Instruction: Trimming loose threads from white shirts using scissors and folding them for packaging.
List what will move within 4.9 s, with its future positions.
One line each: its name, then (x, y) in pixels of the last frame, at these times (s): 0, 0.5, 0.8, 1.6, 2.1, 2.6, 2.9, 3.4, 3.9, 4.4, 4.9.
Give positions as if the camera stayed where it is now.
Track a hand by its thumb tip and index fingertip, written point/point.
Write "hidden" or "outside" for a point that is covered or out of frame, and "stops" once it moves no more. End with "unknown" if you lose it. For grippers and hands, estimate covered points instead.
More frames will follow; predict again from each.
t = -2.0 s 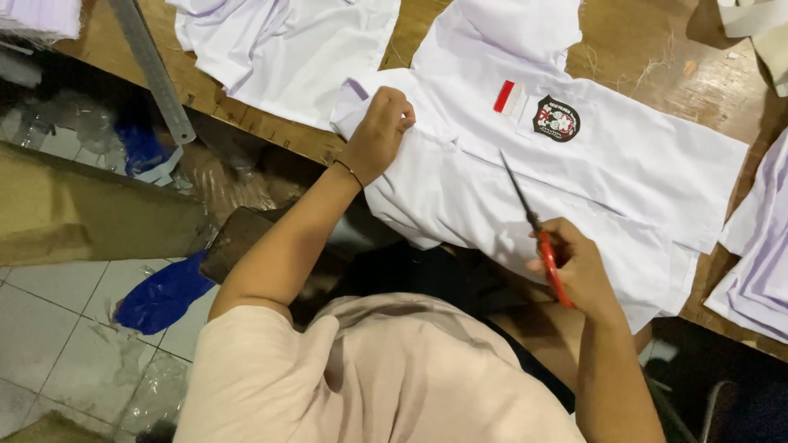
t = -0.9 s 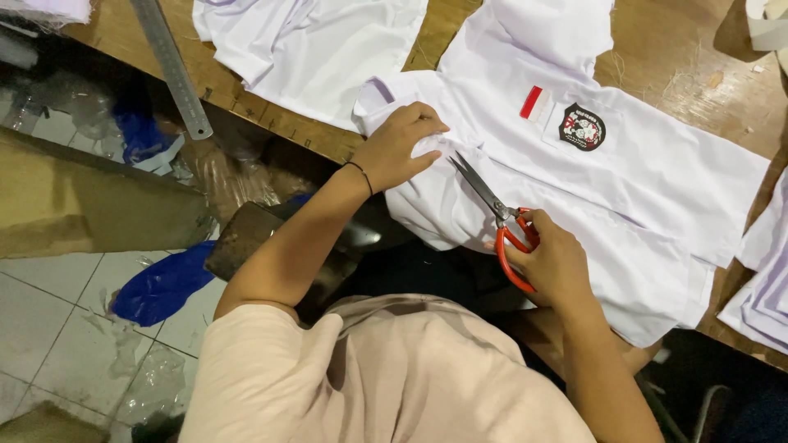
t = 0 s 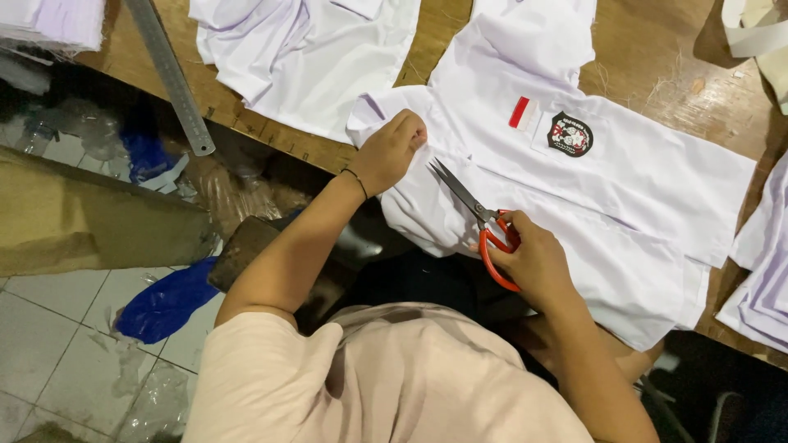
red-handled scissors: (485, 218) (480, 215) (482, 203) (471, 185) (470, 179) (508, 190) (560, 211) (569, 225) (560, 225) (534, 231) (509, 239)
left hand: (423, 137)/(417, 142) (426, 134)/(422, 134) (422, 133)/(425, 114) (420, 130)/(425, 116) (421, 134)/(423, 126) (406, 119)/(416, 118) (411, 119)/(432, 124) (415, 147)/(428, 144) (418, 205)/(425, 193) (405, 206)/(411, 196) (396, 196)/(400, 190)
right hand: (477, 252)/(499, 227) (472, 249)/(496, 222) (478, 233)/(503, 207) (480, 213)/(497, 191) (483, 203)/(507, 200) (506, 214)/(530, 197) (554, 230)/(553, 233) (566, 243)/(558, 243) (554, 246)/(549, 240) (525, 258)/(530, 239) (511, 273)/(518, 239)

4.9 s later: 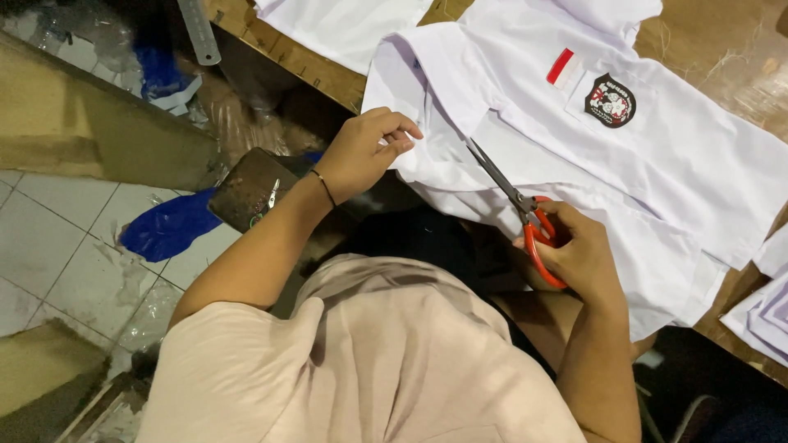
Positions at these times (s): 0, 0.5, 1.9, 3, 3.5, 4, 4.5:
red-handled scissors: (523, 208) (516, 208) (470, 201) (643, 205) (717, 121) (713, 68) (707, 64)
left hand: (411, 142)/(416, 137) (395, 186)/(406, 171) (404, 167)/(388, 164) (326, 111)/(321, 101) (443, 169)/(434, 117) (449, 160)/(462, 145) (487, 119)/(495, 105)
right hand: (518, 243)/(533, 210) (511, 239)/(527, 206) (472, 235)/(490, 197) (638, 237)/(650, 215) (706, 146)/(732, 134) (721, 93)/(730, 87) (719, 91)/(734, 66)

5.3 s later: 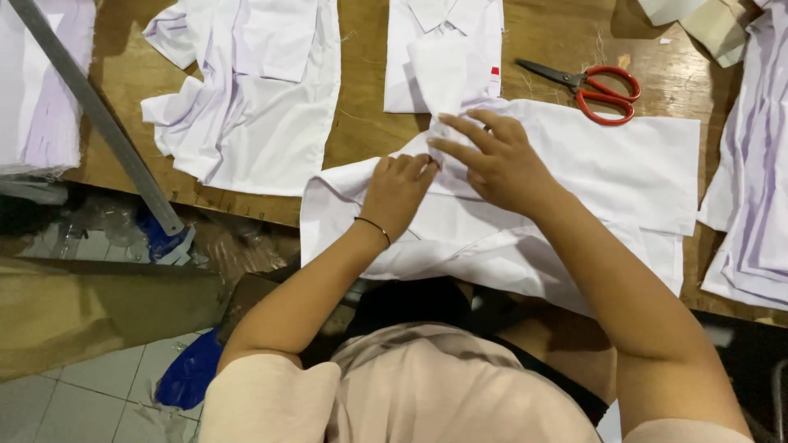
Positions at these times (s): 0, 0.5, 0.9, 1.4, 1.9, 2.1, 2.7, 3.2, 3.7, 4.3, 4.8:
white shirt with black crest and flag patch: (505, 203) (506, 210) (515, 207) (511, 204) (510, 204) (511, 204) (506, 203) (506, 204) (511, 210) (515, 206) (527, 218)
left hand: (427, 178)/(436, 167) (422, 225)/(421, 196) (407, 218)/(407, 169) (395, 215)/(390, 180) (386, 219)/(382, 174) (385, 221)/(380, 173) (391, 213)/(384, 178) (401, 223)/(401, 193) (407, 226)/(409, 201) (455, 221)/(470, 199) (478, 169)/(490, 162)
right hand: (470, 164)/(435, 141) (483, 220)/(483, 189) (466, 220)/(473, 206) (446, 213)/(449, 206) (408, 205)/(398, 184) (397, 196)/(397, 192) (550, 78)/(539, 76) (460, 192)/(461, 177) (486, 215)/(485, 200) (555, 203)/(552, 201) (561, 237)/(565, 225)

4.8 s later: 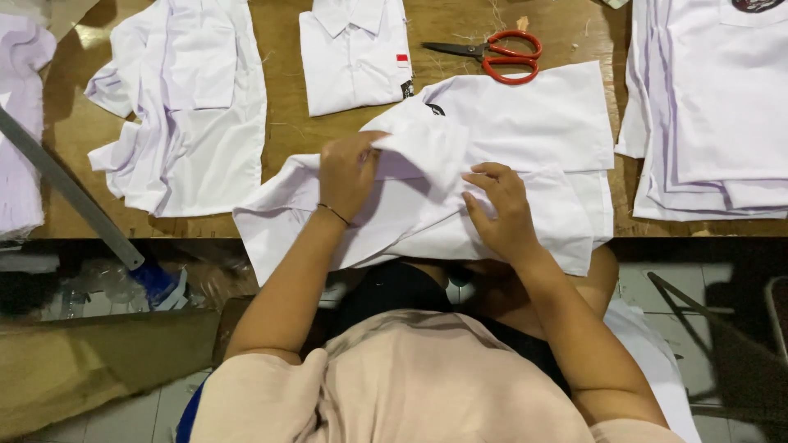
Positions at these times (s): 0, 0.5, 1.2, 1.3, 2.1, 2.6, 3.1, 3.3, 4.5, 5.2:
white shirt with black crest and flag patch: (437, 182) (434, 180) (432, 172) (432, 171) (426, 169) (428, 168) (428, 168) (427, 166) (433, 175) (438, 179)
left hand: (378, 146)/(387, 138) (314, 101)/(315, 98) (317, 110)/(315, 103) (318, 110)/(315, 104) (315, 109)/(312, 102) (310, 106)/(310, 99) (310, 106)/(308, 99) (310, 107)/(308, 100) (312, 110)/(310, 102) (286, 45)/(292, 38)
right hand: (465, 191)/(464, 179) (496, 122)/(495, 121) (469, 65)/(477, 66) (471, 47)/(474, 54) (474, 46)/(463, 63) (477, 68)/(480, 69) (504, 69)/(505, 72) (517, 65)/(515, 61) (577, 94)/(607, 70) (489, 133)/(493, 108)

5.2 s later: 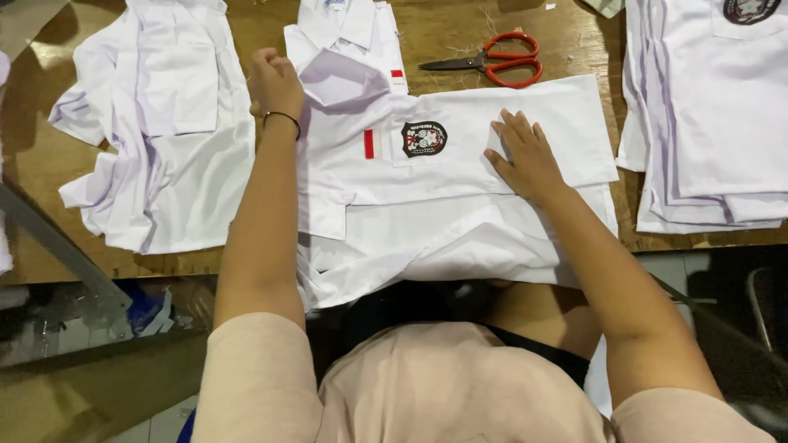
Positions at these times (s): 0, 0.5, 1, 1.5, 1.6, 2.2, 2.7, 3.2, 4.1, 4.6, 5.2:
left hand: (273, 64)/(278, 56) (406, 164)/(406, 135) (357, 169)/(336, 141) (297, 325)/(299, 256) (276, 337)/(287, 278) (237, 185)/(223, 203) (258, 192)/(237, 176) (296, 254)/(264, 246) (283, 269)/(247, 224) (251, 162)/(243, 150) (306, 119)/(287, 117)
right hand: (491, 152)/(494, 125) (424, 164)/(427, 133) (549, 136)/(565, 111) (554, 206)/(567, 188) (562, 206)/(572, 202) (646, 150)/(656, 153) (612, 173)/(623, 164) (615, 245)/(624, 251) (623, 244)/(632, 246) (608, 157)/(614, 158) (579, 129)/(591, 139)

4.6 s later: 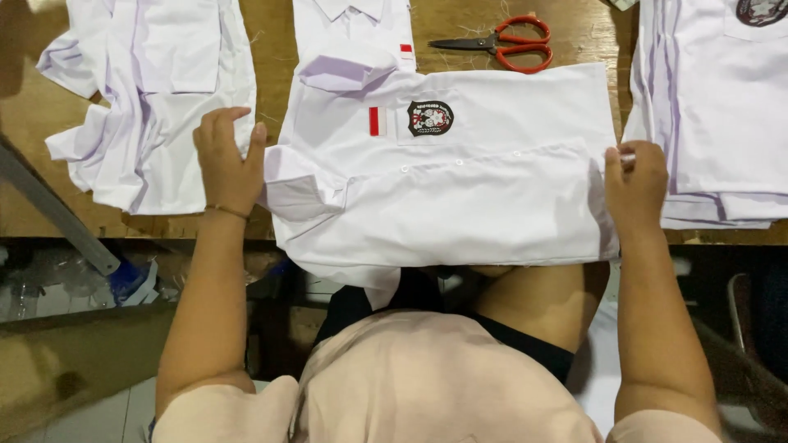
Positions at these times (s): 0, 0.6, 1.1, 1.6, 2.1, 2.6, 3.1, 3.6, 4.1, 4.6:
white shirt with black crest and flag patch: (440, 170) (437, 174) (449, 129) (442, 127) (438, 120) (439, 130) (438, 129) (439, 131) stops
left hand: (258, 125)/(249, 113) (314, 89)/(294, 86) (283, 16)/outside (276, 73)/(275, 41) (314, 205)/(298, 196) (308, 204)/(298, 190) (317, 208)/(293, 187) (300, 220)/(306, 207) (424, 200)/(432, 183) (421, 182)/(418, 154)
right hand: (615, 150)/(621, 152) (587, 122)/(597, 133) (628, 61)/(634, 75) (606, 131)/(613, 138) (612, 182)/(618, 193) (636, 198)/(644, 206) (618, 218)/(630, 212) (621, 225)/(641, 203) (477, 210)/(479, 189) (506, 202)/(521, 172)

